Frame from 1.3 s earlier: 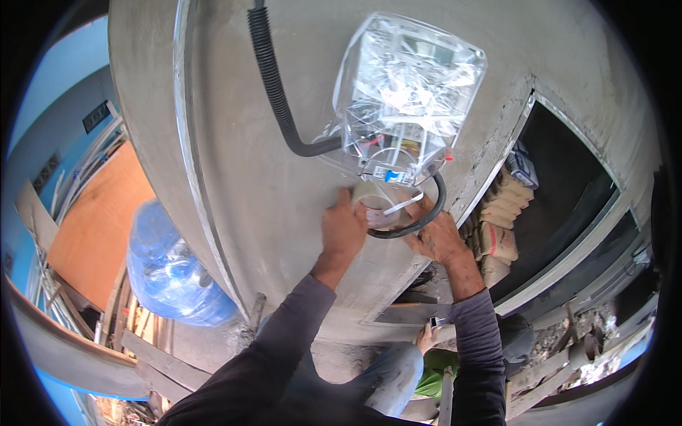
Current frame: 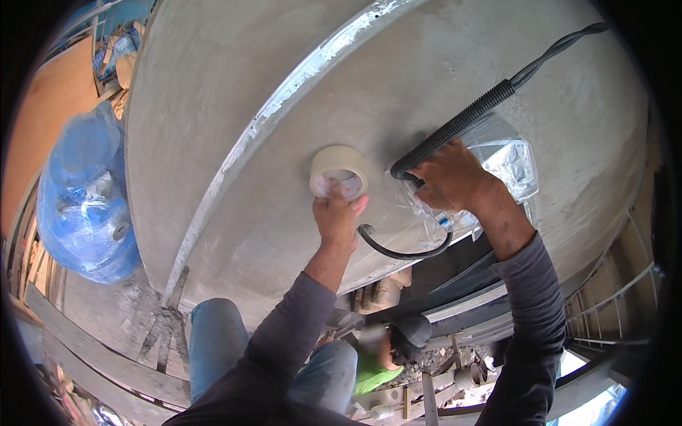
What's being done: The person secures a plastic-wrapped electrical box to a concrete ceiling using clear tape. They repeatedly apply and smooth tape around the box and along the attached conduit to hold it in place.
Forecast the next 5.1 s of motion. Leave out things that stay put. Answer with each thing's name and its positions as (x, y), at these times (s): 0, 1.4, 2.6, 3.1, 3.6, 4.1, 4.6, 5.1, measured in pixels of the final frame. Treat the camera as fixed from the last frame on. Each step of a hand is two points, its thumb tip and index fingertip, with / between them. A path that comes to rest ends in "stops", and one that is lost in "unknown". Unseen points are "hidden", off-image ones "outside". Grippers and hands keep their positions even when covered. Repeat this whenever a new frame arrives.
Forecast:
roll of clear tape: (339, 176) (337, 179) (378, 121) (403, 111) (447, 112) (526, 104) (525, 109) (531, 118)
left hand: (336, 181)/(342, 180) (335, 183)/(340, 182) (359, 121)/(376, 135) (385, 109)/(391, 132) (425, 178)/(412, 153) (405, 172)/(403, 163) (410, 189)/(412, 176) (408, 195)/(420, 175)
right hand: (423, 184)/(405, 167) (398, 207)/(400, 185) (435, 208)/(436, 186) (422, 120)/(432, 106) (463, 106)/(464, 80) (529, 81)/(518, 70) (536, 100)/(532, 89) (549, 103)/(541, 98)

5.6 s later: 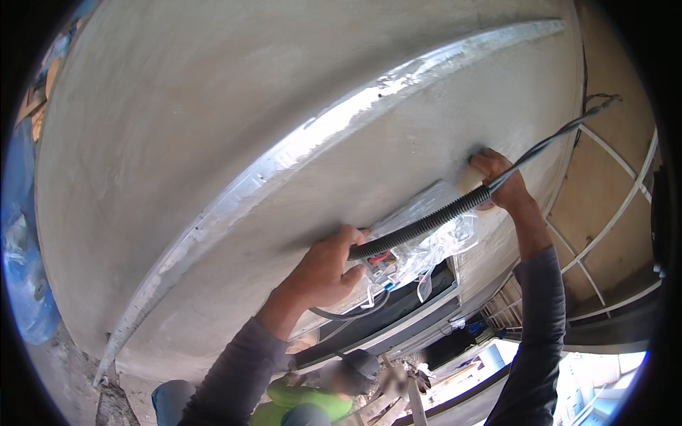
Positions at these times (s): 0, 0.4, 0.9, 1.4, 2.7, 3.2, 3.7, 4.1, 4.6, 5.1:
roll of clear tape: (473, 183) (471, 189) (466, 191) (471, 210) (447, 243) (447, 243) (447, 243) (447, 243) (445, 240) (430, 241)
left hand: (362, 270)/(361, 238) (410, 262)/(389, 215) (455, 215)/(428, 174) (450, 193)/(434, 161) (447, 247)/(452, 212) unknown
right hand: (483, 173)/(478, 167) (472, 174)/(461, 162) (465, 172)/(459, 163) (467, 190)/(460, 172) (342, 357)/(346, 350) outside outside outside (479, 234)/(477, 230) (455, 221)/(456, 220)

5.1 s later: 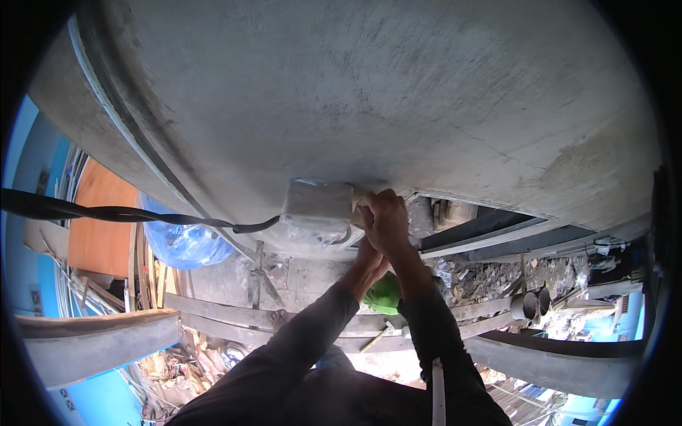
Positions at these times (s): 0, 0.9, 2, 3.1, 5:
roll of clear tape: (363, 208) (390, 274) (355, 391) hidden hidden
left hand: (386, 224)/(391, 221) (391, 284)/(394, 285) (354, 251)/(346, 222) (315, 178)/(293, 156) (300, 183)/(285, 195)
right hand: (366, 199)/(367, 198) (393, 223)/(395, 226) (348, 389)/(357, 391) unknown

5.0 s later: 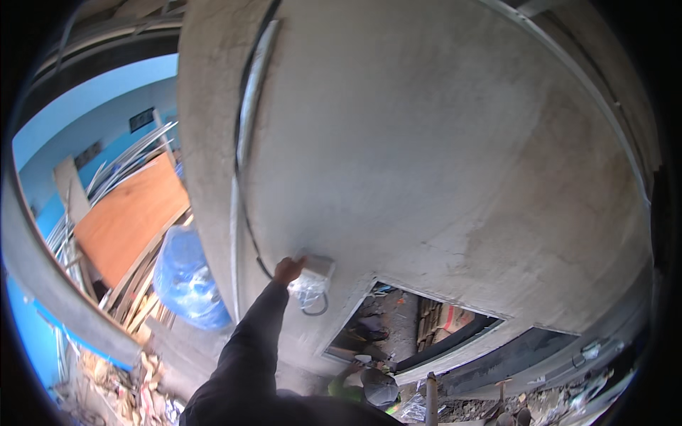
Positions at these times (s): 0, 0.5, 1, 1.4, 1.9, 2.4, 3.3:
roll of clear tape: hidden (478, 366) outside outside outside outside outside
left hand: (306, 257)/(293, 265) (270, 365)/(262, 364) (305, 352)/(305, 345) (379, 372)/(380, 365) (356, 405)/(354, 396) (445, 422)/(445, 420) (603, 366)/(604, 369)

